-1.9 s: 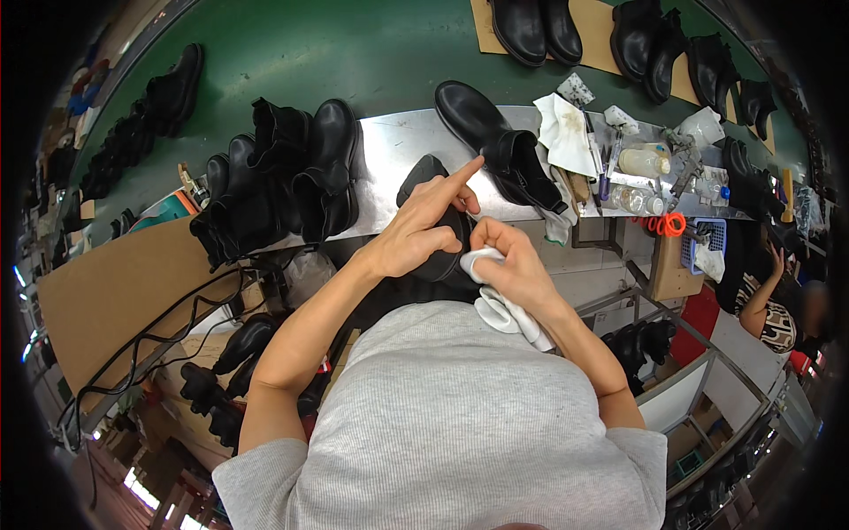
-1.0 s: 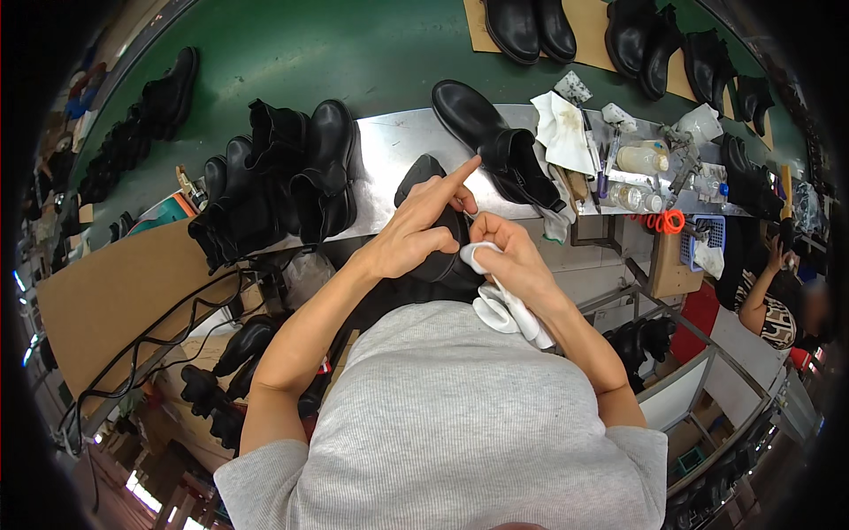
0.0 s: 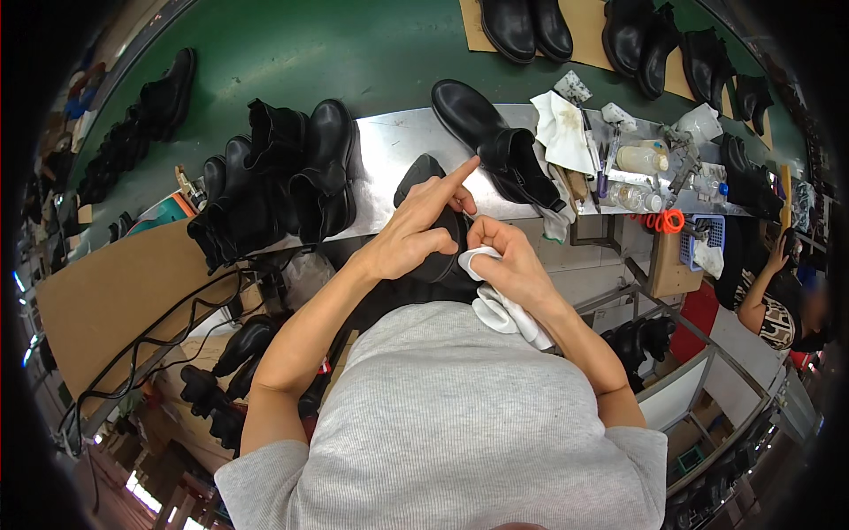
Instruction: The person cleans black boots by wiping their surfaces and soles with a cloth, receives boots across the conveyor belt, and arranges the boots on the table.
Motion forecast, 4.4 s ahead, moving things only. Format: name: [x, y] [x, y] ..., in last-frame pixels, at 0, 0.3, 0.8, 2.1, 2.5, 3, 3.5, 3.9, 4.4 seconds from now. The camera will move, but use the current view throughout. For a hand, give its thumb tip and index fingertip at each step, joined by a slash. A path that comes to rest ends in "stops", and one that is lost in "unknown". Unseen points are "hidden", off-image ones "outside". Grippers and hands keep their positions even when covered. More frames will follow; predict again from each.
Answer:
right hand: [471, 256]/[476, 252] [471, 255]/[477, 251] [467, 238]/[474, 237] [467, 258]/[475, 255] [469, 249]/[476, 247] [468, 249]/[475, 247] [467, 261]/[473, 257] stops

